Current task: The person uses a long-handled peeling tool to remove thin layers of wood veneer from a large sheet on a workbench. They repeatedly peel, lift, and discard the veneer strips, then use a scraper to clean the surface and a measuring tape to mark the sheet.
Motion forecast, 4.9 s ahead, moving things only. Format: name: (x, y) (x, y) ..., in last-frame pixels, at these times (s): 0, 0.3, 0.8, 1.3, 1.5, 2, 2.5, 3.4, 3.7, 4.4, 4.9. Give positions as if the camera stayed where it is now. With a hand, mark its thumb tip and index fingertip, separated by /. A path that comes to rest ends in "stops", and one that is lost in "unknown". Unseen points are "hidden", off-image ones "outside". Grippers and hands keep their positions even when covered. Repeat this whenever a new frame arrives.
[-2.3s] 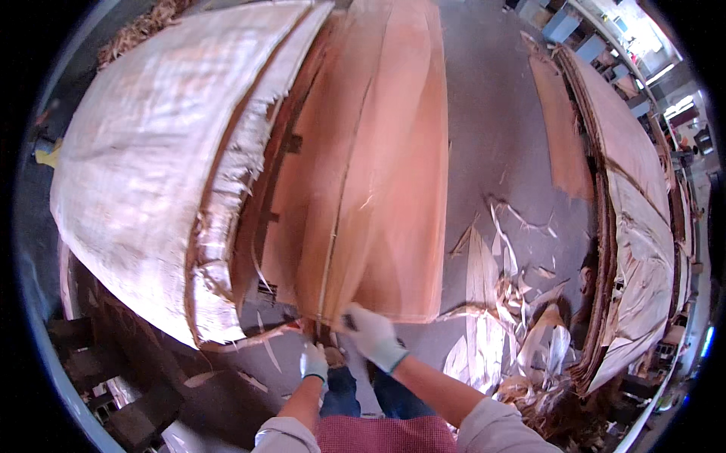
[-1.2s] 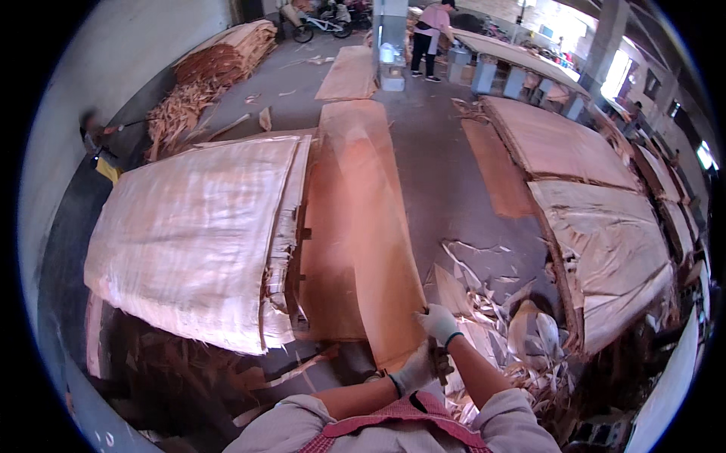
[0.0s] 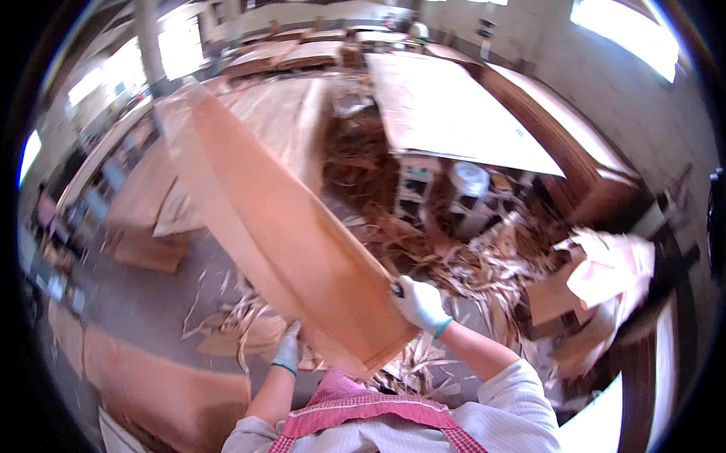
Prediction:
reddish veneer sheet: (289, 232) (376, 175) (460, 129) (500, 127) (504, 125) (500, 111) (505, 119) (534, 122) (524, 132) (512, 138) (520, 132)
small dark knife: (397, 289) (459, 234) (512, 188) (537, 174) (538, 170) (537, 164) (540, 169) (543, 160) (553, 170) (564, 169) (570, 166)
long thin wooden stick: hidden hidden hidden hidden hidden hidden (493, 113) (536, 119) (505, 117) (496, 108) (496, 108)
left hand: (299, 321)/(302, 317) (352, 263)/(354, 260) (438, 186)/(438, 186) (485, 162)/(484, 163) (489, 157)/(489, 158) (492, 153)/(492, 155) (491, 152)/(488, 151) (531, 145)/(531, 148) (503, 144)/(502, 146) (492, 158)/(484, 154) (499, 157)/(493, 159)
right hand: (393, 292)/(401, 287) (456, 236)/(463, 237) (511, 188)/(515, 191) (535, 175)/(539, 177) (537, 170)/(540, 172) (534, 163)/(537, 166) (536, 167)/(539, 171) (540, 158)/(541, 162) (550, 168)/(549, 170) (564, 170)/(565, 171) (568, 165)/(569, 168)

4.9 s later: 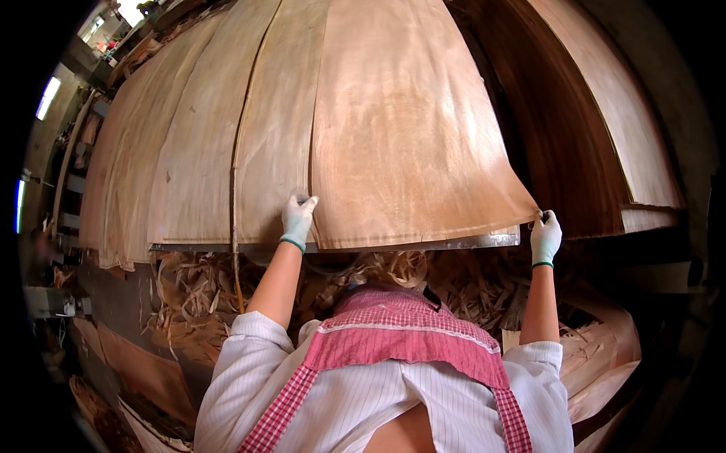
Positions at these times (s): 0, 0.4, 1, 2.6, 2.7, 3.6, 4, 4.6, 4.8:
reddish veneer sheet: (403, 113) (401, 103) (404, 72) (407, 88) (409, 86) (409, 122) (388, 141) stops
small dark knife: (544, 216) (556, 219) (545, 217) (517, 226) (517, 225) (524, 230) (531, 244) (538, 256) (531, 214)
left hand: (318, 197)/(311, 198) (324, 179)/(324, 185) (336, 169)/(325, 171) (318, 170)/(316, 168) (316, 172)/(314, 170) (322, 185)/(311, 172) (410, 182)/(403, 156) (419, 176)/(405, 161) (421, 183)/(407, 166)
right hand: (539, 211)/(540, 219) (549, 210)/(545, 215) (535, 214)/(534, 216) (510, 220)/(509, 225) (509, 220)/(508, 225) (514, 230)/(517, 234) (519, 284)/(512, 293) (536, 256)/(535, 265) (530, 216)/(530, 222)

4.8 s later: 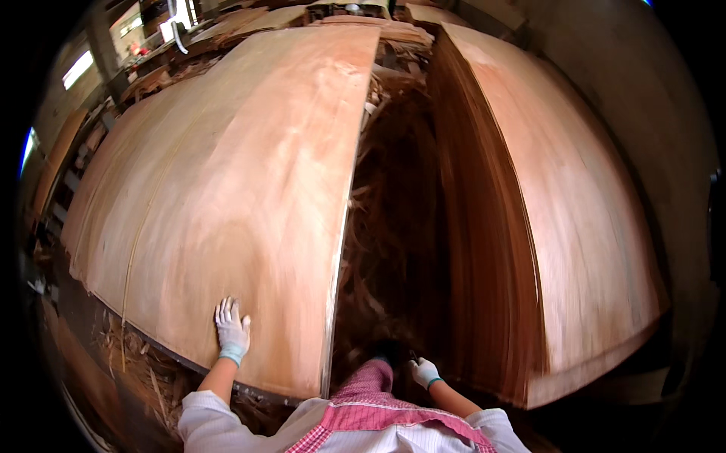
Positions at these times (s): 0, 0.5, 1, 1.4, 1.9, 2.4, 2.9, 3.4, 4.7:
small dark knife: (414, 358) (401, 207) (286, 171) (281, 169) (239, 192) (201, 215) (249, 126) (286, 74) (322, 37)
left hand: (248, 319)/(234, 301) (251, 297)/(239, 288) (279, 211)/(263, 216) (189, 297)/(178, 309) (178, 332)/(170, 347) (190, 259)/(177, 262) (226, 173)/(215, 173) (254, 117)/(244, 116) (314, 49)/(307, 49)
right hand: (409, 361)/(414, 365) (401, 211)/(408, 219) (292, 169)/(290, 166) (279, 170)/(281, 170) (171, 336)/(172, 333) (205, 210)/(207, 209) (253, 124)/(254, 126) (286, 75)/(286, 75) (325, 35)/(323, 36)

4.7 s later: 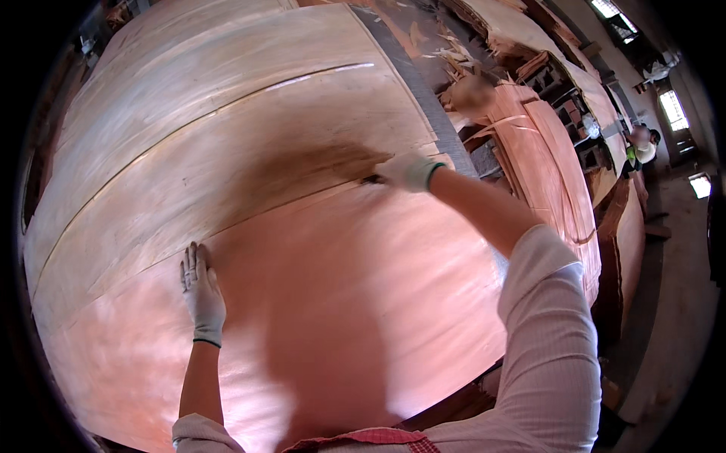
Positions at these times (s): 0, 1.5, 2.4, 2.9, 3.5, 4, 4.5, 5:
small dark knife: (373, 179) (203, 262) outside hidden hidden hidden hidden (80, 383)
narrow veneer strip: hidden (129, 263) hidden outside outside hidden hidden hidden
left hand: (209, 269)/(200, 247) (184, 276)/(203, 257) unknown
right hand: (384, 180)/(383, 175) (226, 277)/(222, 258) outside unknown

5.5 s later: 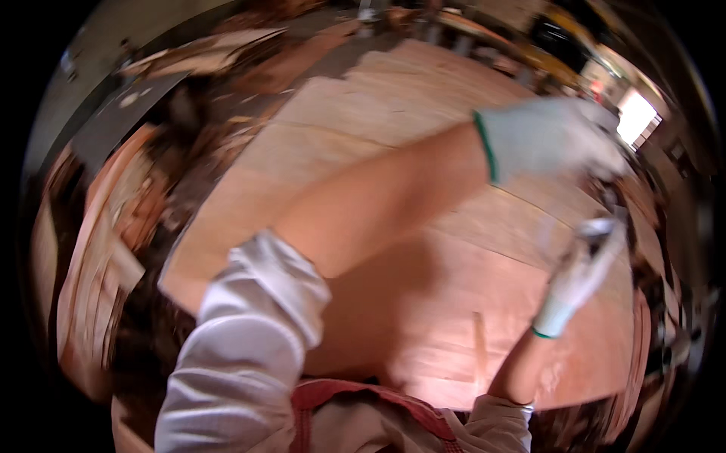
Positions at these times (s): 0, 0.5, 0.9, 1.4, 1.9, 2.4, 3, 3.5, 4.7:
small dark knife: (592, 238) (445, 262) (179, 118) (255, 212) (266, 212) (334, 216) (443, 268) (543, 384) (550, 302)
white tape strip: (590, 226) (234, 124) (168, 94) (229, 212) (248, 205) (284, 215) (376, 232) (568, 372) (554, 299)
left hand: (611, 159)/(622, 160) (128, 51)/(142, 28) (164, 53)/(187, 32) (240, 188)/(241, 186) (259, 166)/(256, 157) (329, 176)/(325, 159) (379, 202)/(378, 183) (537, 372)/(542, 369) (528, 266)/(529, 254)
right hand: (583, 236)/(615, 214) (444, 263)/(441, 256) (183, 124)/(194, 86) (249, 207)/(251, 214) (265, 200)/(265, 203) (332, 214)/(336, 217) (447, 242)/(444, 249) (538, 378)/(544, 374) (547, 284)/(545, 288)

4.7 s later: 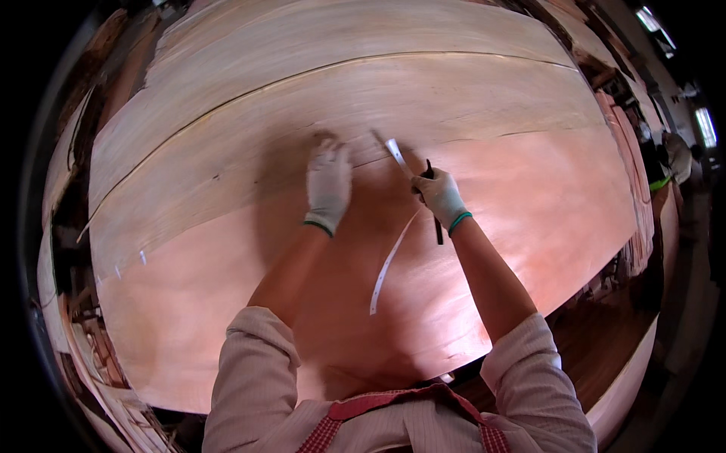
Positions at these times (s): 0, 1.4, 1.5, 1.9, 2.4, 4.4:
small dark knife: (434, 204) (608, 389) (611, 390) (610, 388) (628, 379) (651, 316)
white tape strip: (399, 240) (595, 392) (600, 393) (608, 384) (621, 371) (637, 326)
left hand: (357, 169)/(349, 149) (472, 262)/(467, 242) (458, 282)/(454, 262) (426, 341)/(423, 325) (411, 358)/(407, 345) (498, 328)/(479, 318)
right hand: (412, 177)/(415, 182) (624, 376)/(621, 376) (627, 376)/(624, 376) (627, 373)/(624, 374) (648, 365)/(645, 362) (655, 312)/(652, 310)

